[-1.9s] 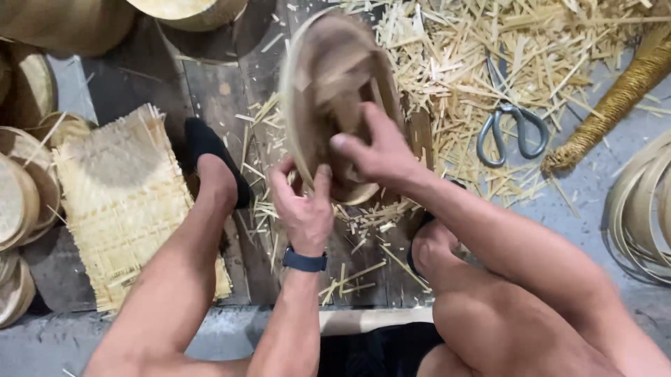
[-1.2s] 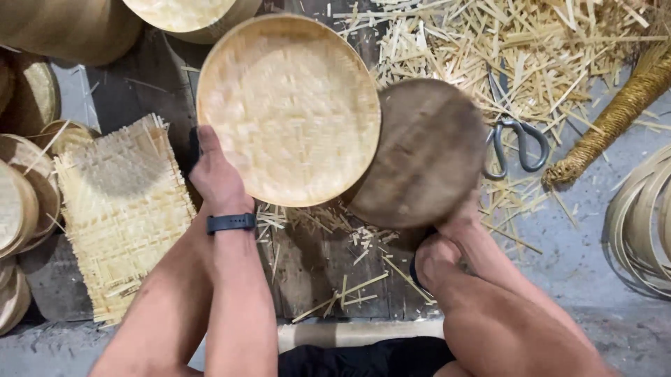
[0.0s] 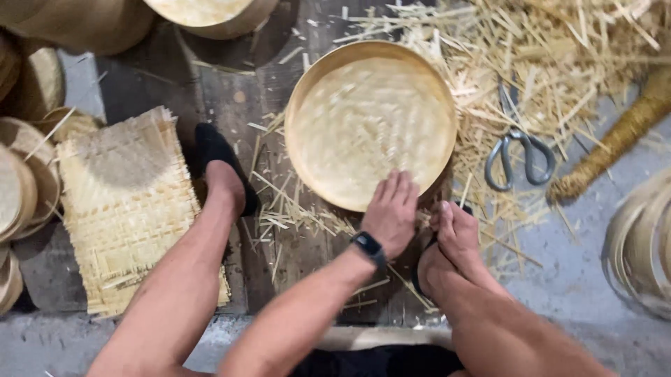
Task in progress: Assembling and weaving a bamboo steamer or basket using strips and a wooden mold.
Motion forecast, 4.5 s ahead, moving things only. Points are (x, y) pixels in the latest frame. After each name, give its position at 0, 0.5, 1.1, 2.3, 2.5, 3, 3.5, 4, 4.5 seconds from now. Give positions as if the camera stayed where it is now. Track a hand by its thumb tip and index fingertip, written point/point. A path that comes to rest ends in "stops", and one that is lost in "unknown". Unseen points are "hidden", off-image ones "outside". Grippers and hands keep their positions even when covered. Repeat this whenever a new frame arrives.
round woven bamboo tray: (370, 126) outside outside (216, 27) stops
woven bamboo mat: (128, 204) (128, 204) (128, 204) (125, 222) (126, 220) outside (391, 159) (387, 155) (442, 168)
left hand: (405, 204)/(409, 177) (229, 31)/(242, 19) (227, 41)/(222, 13) (189, 245)/(149, 239) (190, 234)/(169, 243) (137, 212)/(108, 219) (362, 255)/(374, 228) (320, 167)/(307, 169) (406, 237)/(405, 234)
right hand: (442, 205)/(434, 216) (439, 214)/(434, 228) (437, 215)/(433, 226) (436, 210)/(431, 223) (438, 210)/(432, 220) (442, 202)/(434, 213) (460, 174)/(463, 169) (410, 189)/(426, 151) (389, 203)/(391, 170)

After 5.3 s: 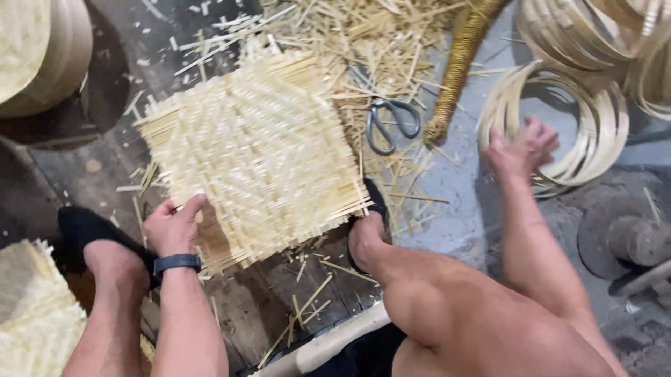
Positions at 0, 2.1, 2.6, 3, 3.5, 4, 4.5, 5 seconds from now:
bamboo hoop: hidden outside (266, 149) (287, 183) (247, 121) (240, 132) (265, 150) (269, 148)
left hand: (202, 199)/(192, 199) (176, 135)/(137, 117) (115, 147)/(162, 150) (123, 151)/(158, 165) (112, 163)/(154, 163) (140, 184)/(162, 187) (201, 187)/(193, 180) (209, 187)/(204, 184)
right hand: (493, 134)/(524, 121) (616, 117)/(597, 107) (422, 113)/(380, 86) (367, 97)/(344, 79) (386, 67)/(371, 38) (337, 96)/(335, 71) (334, 118)/(332, 101) (331, 118)/(337, 110)

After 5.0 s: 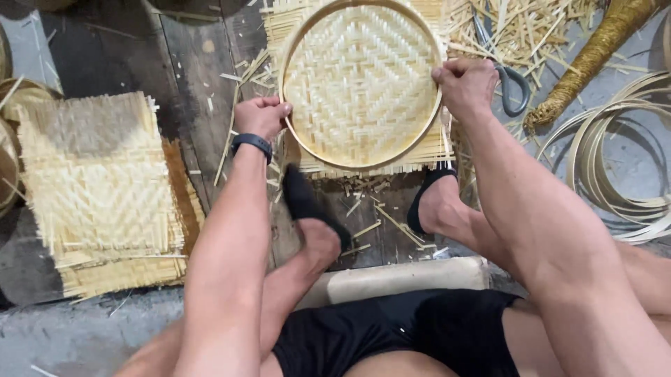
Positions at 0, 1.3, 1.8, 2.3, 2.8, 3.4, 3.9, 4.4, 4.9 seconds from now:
round wooden mold: hidden hidden hidden hidden hidden hidden (378, 97) (365, 118) (373, 101)
woven bamboo mat: (360, 84) (360, 84) (360, 84) (360, 84) (360, 84) (335, 108) (385, 91) (369, 114) (381, 93)
bamboo hoop: (362, 82) (380, 69) (375, 84) (381, 91) (377, 39) (332, 112) (377, 100) (365, 120) (372, 104)
gray metal scissors: (498, 69) (498, 69) (498, 69) (498, 69) (498, 69) (498, 69) (498, 69) (482, 85) (469, 128)
left hand: (287, 104)/(283, 100) outside outside/(358, 14) outside/(344, 17) (249, 51)/(251, 77) (240, 106)/(258, 104) (310, 79)/(303, 80) (308, 113)/(296, 127) (404, 97)/(331, 67)
right hand: (437, 70)/(446, 63) (346, 162)/(340, 117) outside/(388, 6) (428, 13)/(425, 49) outside (424, 75)/(405, 92) (466, 75)/(442, 79) (471, 128)/(496, 109) (454, 152)/(476, 137)

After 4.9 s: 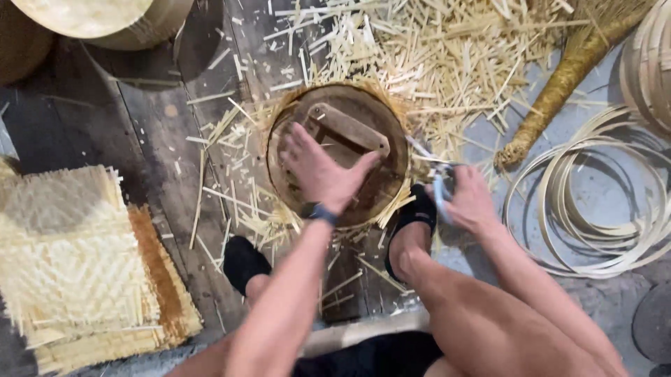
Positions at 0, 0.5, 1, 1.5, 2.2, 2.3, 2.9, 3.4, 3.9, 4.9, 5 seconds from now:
round wooden mold: (338, 155) (334, 161) (337, 161) (335, 161) (331, 164) (332, 164) (325, 163) (323, 160) (327, 159) (325, 164) (325, 167)
bamboo hoop: (338, 157) (334, 161) (337, 161) (335, 161) (331, 165) (332, 164) (325, 164) (322, 160) (326, 160) (325, 164) (325, 168)
gray metal scissors: (438, 170) (417, 149) (414, 133) (413, 124) (405, 121) (396, 119) (414, 127) (411, 119) (415, 123) (423, 114) (406, 118)
left hand: (367, 150)/(293, 125) (372, 129)/(299, 128) (374, 142)/(310, 121) (378, 161)/(327, 114) (370, 196)/(354, 126) (367, 197)/(352, 127) (354, 217)/(370, 155) (372, 187)/(334, 146) (362, 211)/(343, 156) (357, 197)/(330, 152) (372, 172)/(316, 138)
right hand: (428, 190)/(451, 172) (421, 160)/(444, 154) (417, 146)/(442, 140) (422, 139)/(440, 130) (409, 132)/(428, 117) (398, 130)/(423, 114) (423, 135)/(435, 129) (425, 131)/(435, 125) (421, 139)/(434, 125) (421, 131)/(446, 126) (407, 137)/(433, 116)

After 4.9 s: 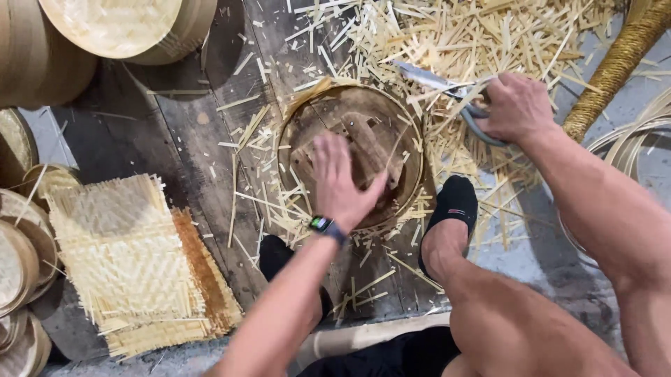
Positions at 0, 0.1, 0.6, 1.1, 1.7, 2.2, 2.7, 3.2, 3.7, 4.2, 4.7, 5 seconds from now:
round wooden mold: (350, 156) (350, 159) (349, 155) (351, 157) (351, 160) (350, 160) (354, 165) (350, 159) (358, 146) (360, 134) (337, 142) (358, 131)
woven bamboo mat: (350, 156) (350, 159) (349, 156) (351, 158) (351, 160) (349, 161) (349, 171) (347, 163) (359, 145) (361, 127) (332, 127) (337, 85)
bamboo hoop: (350, 156) (350, 159) (349, 156) (351, 158) (351, 160) (349, 161) (349, 171) (347, 163) (359, 145) (361, 127) (332, 127) (339, 89)
gray metal scissors: (461, 94) (440, 100) (454, 93) (439, 107) (417, 99) (508, 81) (507, 88) stops
left hand: (385, 189)/(355, 143) (401, 162)/(339, 129) (392, 182)/(356, 125) (381, 202)/(372, 136) (373, 202)/(388, 151) (367, 187)/(376, 164) (360, 96)/(351, 96) (302, 101)/(293, 113) (289, 167)/(287, 171) (323, 197)/(319, 199) (291, 187)/(288, 174) (302, 184)/(275, 133)
right hand: (461, 112)/(492, 104) (444, 120)/(476, 93) (460, 116)/(488, 107) (461, 114)/(474, 106) (426, 115)/(455, 87) (481, 111)/(519, 110) (409, 158)/(416, 159) (412, 180)/(421, 183) (428, 164)/(431, 158) (425, 166)/(428, 168) (342, 205)/(347, 154) (400, 136)/(372, 112)

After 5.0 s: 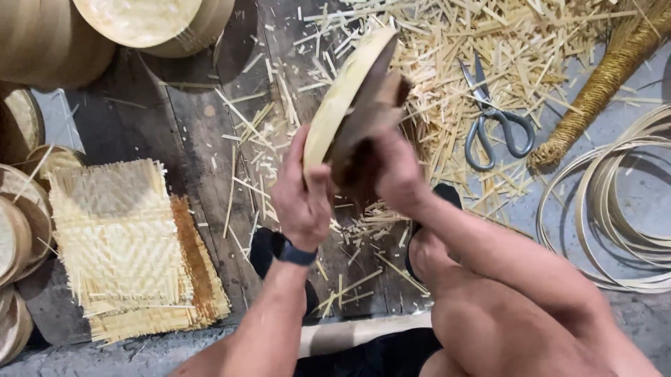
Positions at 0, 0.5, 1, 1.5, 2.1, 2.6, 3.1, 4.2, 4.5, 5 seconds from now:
round wooden mold: (367, 120) (394, 152) (325, 151) (325, 151) (325, 151) (325, 151) (325, 151) hidden hidden hidden
woven bamboo mat: (344, 99) (272, 113) (359, 140) (378, 105) outside outside (167, 3) hidden hidden hidden
bamboo hoop: (346, 103) (271, 106) (354, 139) (377, 103) outside outside (167, 3) hidden hidden hidden
woven bamboo mat: (121, 236) (121, 236) (121, 236) (121, 236) (121, 236) (121, 236) (122, 246) (340, 151) (334, 145) (323, 141)
left hand: (313, 165)/(292, 125) (156, 74)/(191, 88) (306, 79)/(305, 76) (367, 197)/(379, 174) (178, 29)/(187, 13) (191, 44)/(161, 12) (188, 235)/(167, 238) (338, 231)/(350, 212) (286, 166)/(254, 163) (289, 166)/(282, 168)
right hand: (398, 138)/(375, 120) (433, 149)/(403, 145) (463, 179)/(437, 184) (461, 173)/(442, 176) (457, 182)/(443, 185) (457, 178)/(440, 186) (403, 178)/(389, 202) (426, 150)/(422, 141) (405, 154)/(419, 137) (350, 190)/(347, 153)

